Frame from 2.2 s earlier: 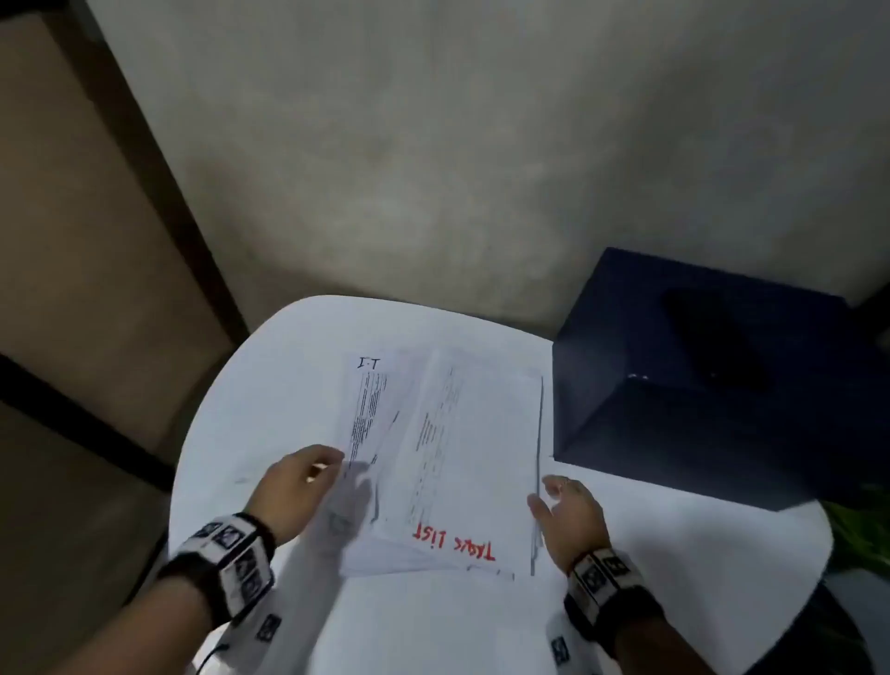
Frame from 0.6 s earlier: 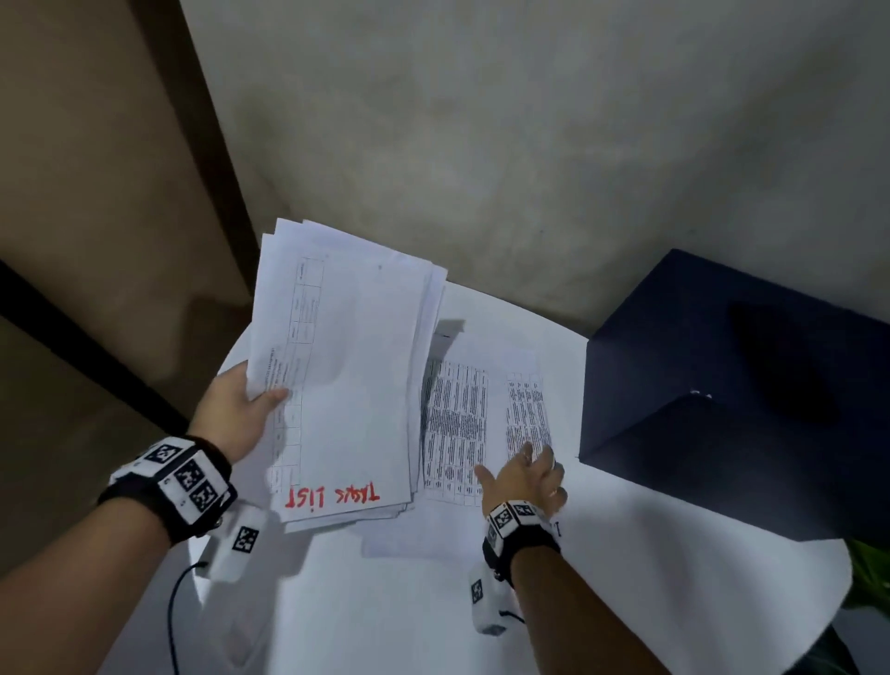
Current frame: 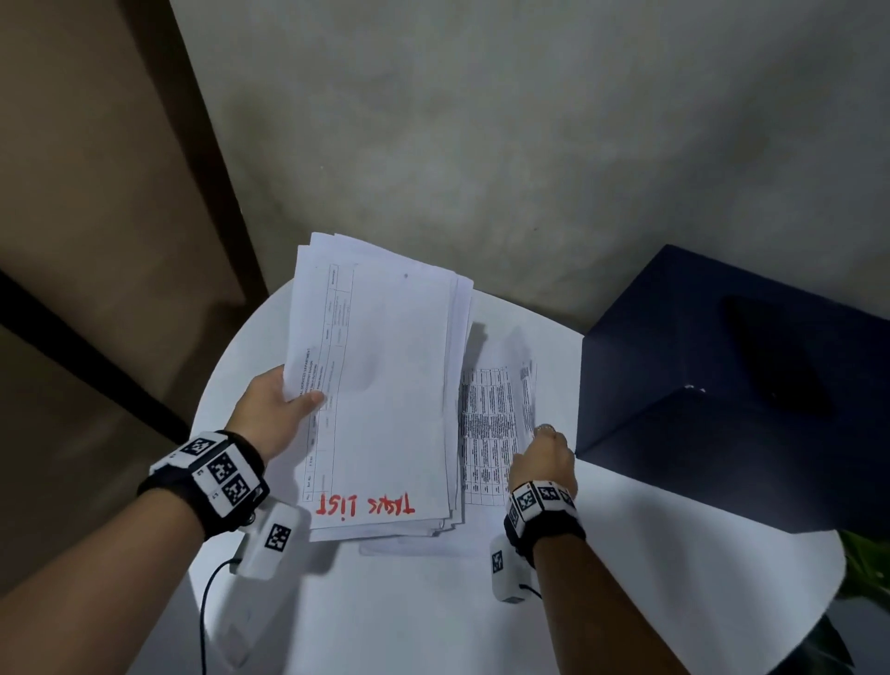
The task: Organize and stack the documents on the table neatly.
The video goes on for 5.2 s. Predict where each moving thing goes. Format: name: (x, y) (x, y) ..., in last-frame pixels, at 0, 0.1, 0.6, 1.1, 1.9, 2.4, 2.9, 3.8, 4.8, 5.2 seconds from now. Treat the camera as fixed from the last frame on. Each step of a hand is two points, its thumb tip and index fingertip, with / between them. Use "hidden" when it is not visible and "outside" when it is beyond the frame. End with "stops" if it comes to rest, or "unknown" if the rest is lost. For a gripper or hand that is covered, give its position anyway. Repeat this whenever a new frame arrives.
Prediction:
stack of printed documents: (378, 390) (380, 405) (399, 461) (417, 465) (368, 422) (359, 421) (380, 471) (379, 470) (418, 480) (389, 467)
loose printed sheets: (494, 425) (497, 423) (566, 375) (513, 413) (494, 418) (493, 414) (565, 350) (491, 421) (509, 419) (509, 419)
left hand: (320, 390)/(320, 377) (324, 400)/(324, 387) (349, 452)/(343, 443) (356, 400)/(353, 432) (313, 418)/(316, 401) (303, 422)/(306, 401) (330, 454)/(328, 447) (333, 441)/(320, 424) (326, 394)/(327, 424) (348, 430)/(330, 409)
right hand: (524, 458)/(538, 434) (537, 462)/(543, 447) (628, 390)/(632, 390) (481, 470)/(497, 448) (468, 466)/(516, 461) (453, 475)/(500, 473) (603, 391)/(618, 391) (464, 466)/(525, 451) (491, 464)/(516, 448) (461, 473)/(499, 443)

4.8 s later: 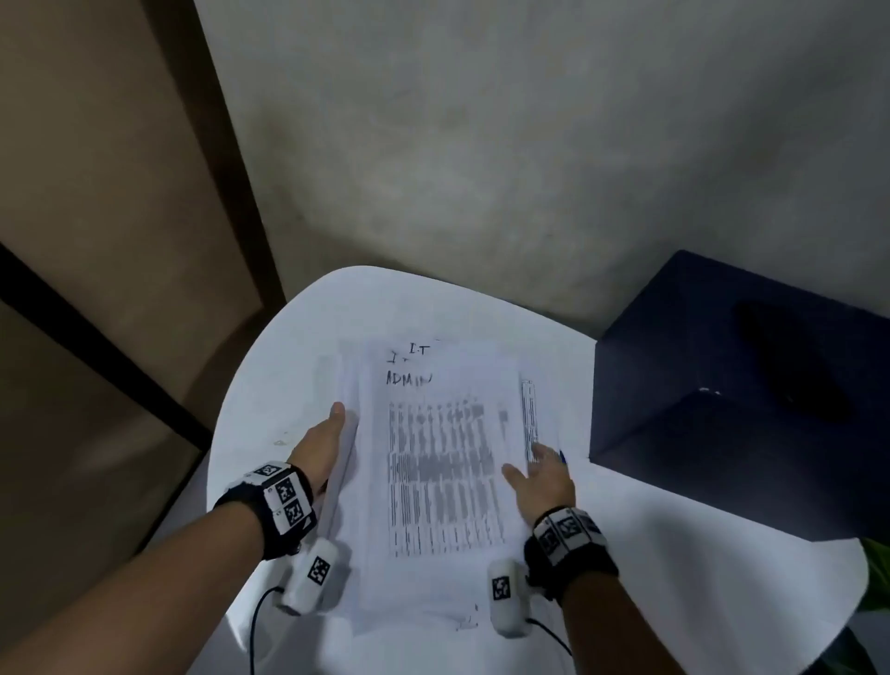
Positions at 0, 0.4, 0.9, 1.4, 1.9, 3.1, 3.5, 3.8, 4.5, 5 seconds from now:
stack of printed documents: (434, 480) (406, 466) (446, 337) (437, 393) (350, 341) (392, 367) (396, 422) (387, 477) (376, 456) (382, 477)
loose printed sheets: (534, 415) (534, 415) (534, 415) (534, 415) (498, 438) (521, 419) (530, 398) (535, 373) (490, 430) (522, 417)
left hand: (346, 395)/(345, 424) (366, 430)/(349, 409) (357, 326)/(349, 288) (391, 395)/(385, 384) (304, 350)/(276, 388) (347, 369)/(342, 364) (351, 406)/(320, 415) (351, 443)/(311, 447) (331, 439)/(322, 420) (337, 455)/(327, 437)
right hand: (506, 466)/(530, 451) (477, 474)/(513, 445) (522, 369)/(539, 350) (474, 409)/(496, 396) (523, 465)/(541, 453) (498, 480)/(515, 459) (538, 443)/(562, 438) (563, 422)/(580, 415) (494, 465)/(531, 456) (577, 434)/(586, 425)

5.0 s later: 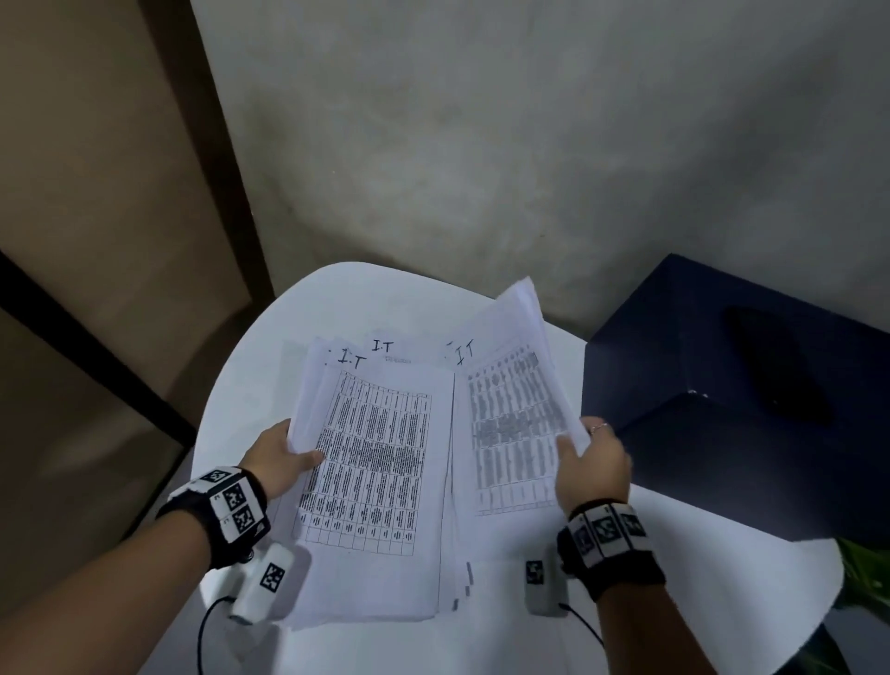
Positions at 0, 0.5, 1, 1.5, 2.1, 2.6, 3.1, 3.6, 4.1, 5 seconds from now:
stack of printed documents: (370, 476) (370, 514) (400, 468) (435, 330) (428, 370) (350, 354) (342, 347) (350, 377) (384, 490) (376, 480)
loose printed sheets: (512, 418) (526, 385) (422, 493) (422, 493) (422, 493) (422, 493) (489, 424) (494, 420) (561, 339) (481, 400)
left hand: (324, 453)/(315, 435) (341, 441)/(324, 440) (346, 444)/(318, 413) (343, 362)/(342, 327) (382, 367)/(377, 356) (293, 349)/(284, 363) (298, 349)/(264, 394) (292, 376)/(290, 356) (340, 455)/(300, 470) (330, 456)/(305, 435)
right hand: (566, 434)/(574, 426) (594, 411)/(604, 402) (456, 486)/(492, 464) (498, 358)/(533, 352) (477, 377)/(495, 379) (496, 446)/(560, 408) (498, 447)/(523, 439) (478, 470)/(508, 452) (597, 380)/(607, 385) (473, 450)/(525, 437)

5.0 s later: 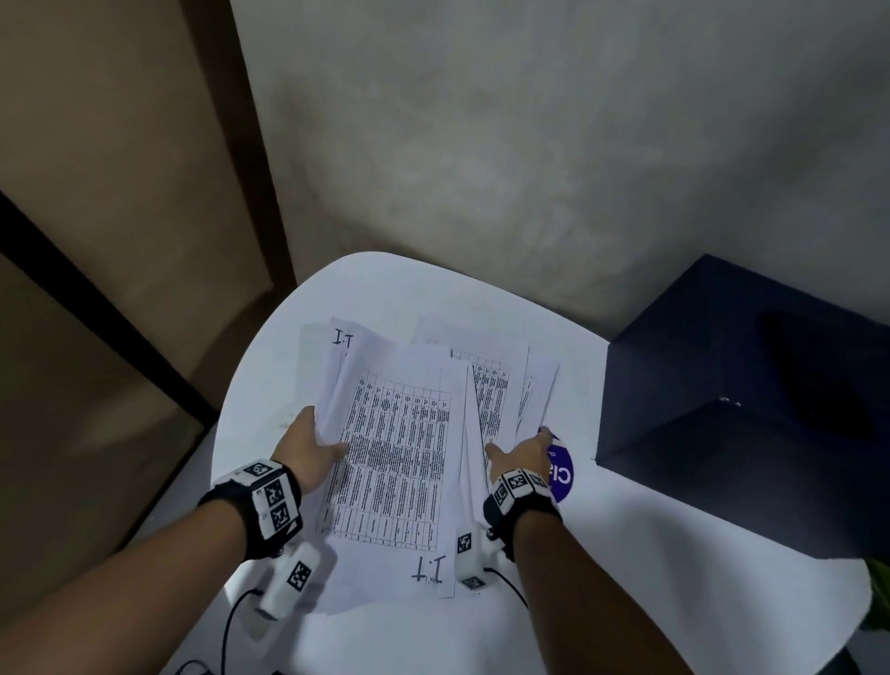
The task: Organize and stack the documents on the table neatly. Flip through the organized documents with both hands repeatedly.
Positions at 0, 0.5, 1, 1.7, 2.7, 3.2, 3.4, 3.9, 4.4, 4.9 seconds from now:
stack of printed documents: (392, 470) (388, 474) (395, 473) (387, 474) (456, 482) (451, 476) (478, 426) (496, 403) (491, 411) (489, 420)
loose printed sheets: (501, 397) (569, 342) (511, 425) (519, 391) hidden hidden hidden hidden hidden hidden
left hand: (348, 445)/(324, 422) (344, 448)/(319, 422) (333, 394)/(324, 418) (336, 452)/(308, 424) (403, 421)/(372, 418) (410, 437)/(399, 428) (425, 408)/(417, 377) (407, 374)/(415, 366) (418, 342)/(402, 306) (406, 315)/(417, 285)
right hand: (490, 446)/(544, 436) (611, 379)/(625, 383) (468, 473)/(486, 463) (538, 426)/(565, 422) (511, 456)/(543, 445) (496, 482)/(532, 453) (522, 432)/(573, 406) (564, 425)/(588, 396) (584, 393)/(624, 365) (613, 392)/(628, 368)

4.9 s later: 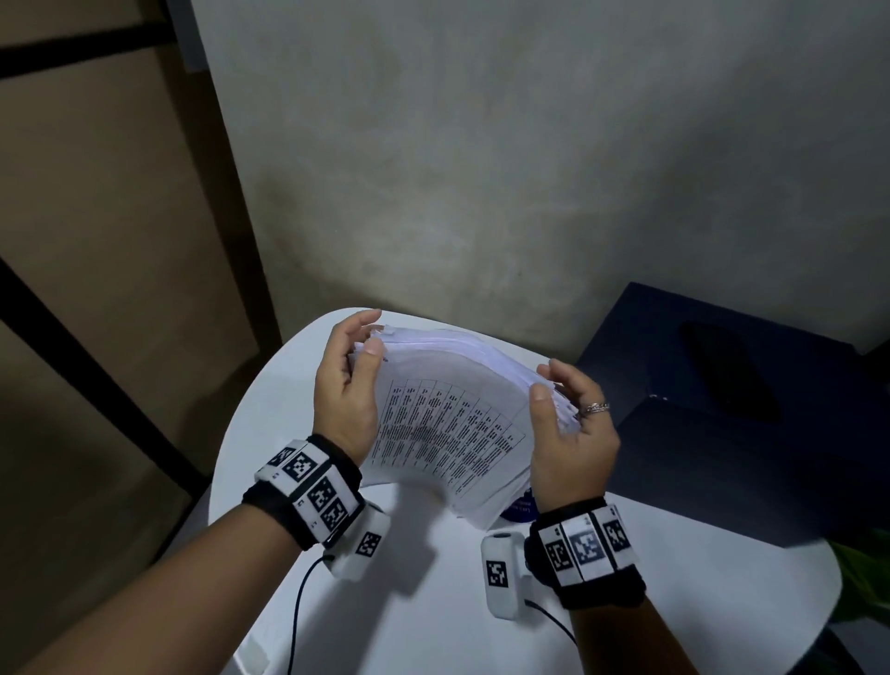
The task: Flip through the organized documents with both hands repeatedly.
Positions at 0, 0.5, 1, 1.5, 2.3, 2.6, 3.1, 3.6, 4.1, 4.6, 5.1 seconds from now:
stack of printed documents: (448, 420) (461, 422) (458, 428) (481, 442) (479, 428) (476, 424) (478, 423) (478, 420) (481, 417) (482, 428) (487, 422)
left hand: (373, 342)/(382, 319) (421, 378)/(376, 323) (423, 392)/(410, 364) (430, 418)/(410, 376) (422, 376)/(412, 357) (430, 349)/(403, 316) (412, 318)/(413, 318) (412, 319)/(413, 308) (441, 368)/(426, 331) (450, 381)/(418, 330) (448, 372)/(409, 312)
right hand: (543, 387)/(552, 367) (520, 419)/(584, 375) (506, 408)/(524, 401) (573, 386)/(569, 387) (539, 424)/(565, 410) (527, 421)/(552, 402) (547, 399)/(568, 383) (576, 381)/(580, 372) (547, 396)/(567, 390) (582, 378)/(603, 369) (569, 384)/(605, 367)

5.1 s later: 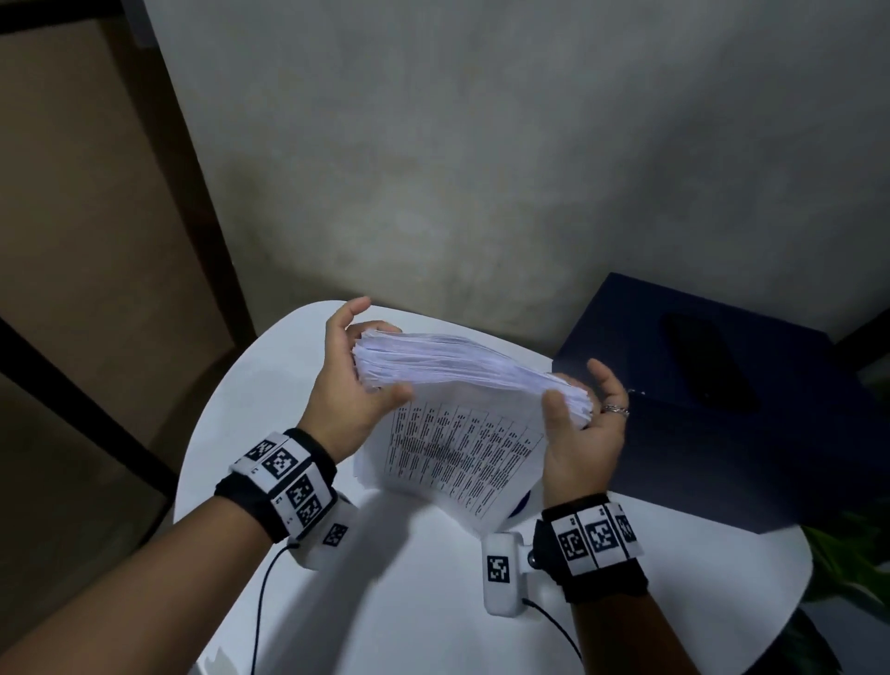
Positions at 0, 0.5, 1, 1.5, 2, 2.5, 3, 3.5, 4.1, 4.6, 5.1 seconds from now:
stack of printed documents: (459, 426) (454, 436) (451, 436) (466, 392) (445, 324) (474, 425) (478, 424) (484, 420) (486, 419) (474, 430) (469, 432)
left hand: (416, 375)/(377, 310) (416, 416)/(387, 360) (418, 394)/(398, 369) (442, 355)/(425, 347) (341, 354)/(345, 327) (421, 366)/(405, 325) (407, 372)/(408, 346) (418, 331)/(427, 318) (451, 375)/(427, 353) (439, 384)/(415, 349) (433, 391)/(413, 361)
right hand: (545, 384)/(582, 365) (534, 388)/(559, 372) (502, 423)/(528, 407) (491, 360)/(509, 339) (531, 379)/(534, 368) (538, 409)/(543, 400) (546, 417)/(564, 402) (592, 393)/(589, 392) (557, 403)/(577, 393) (581, 384)/(587, 384) (523, 414)/(544, 403)

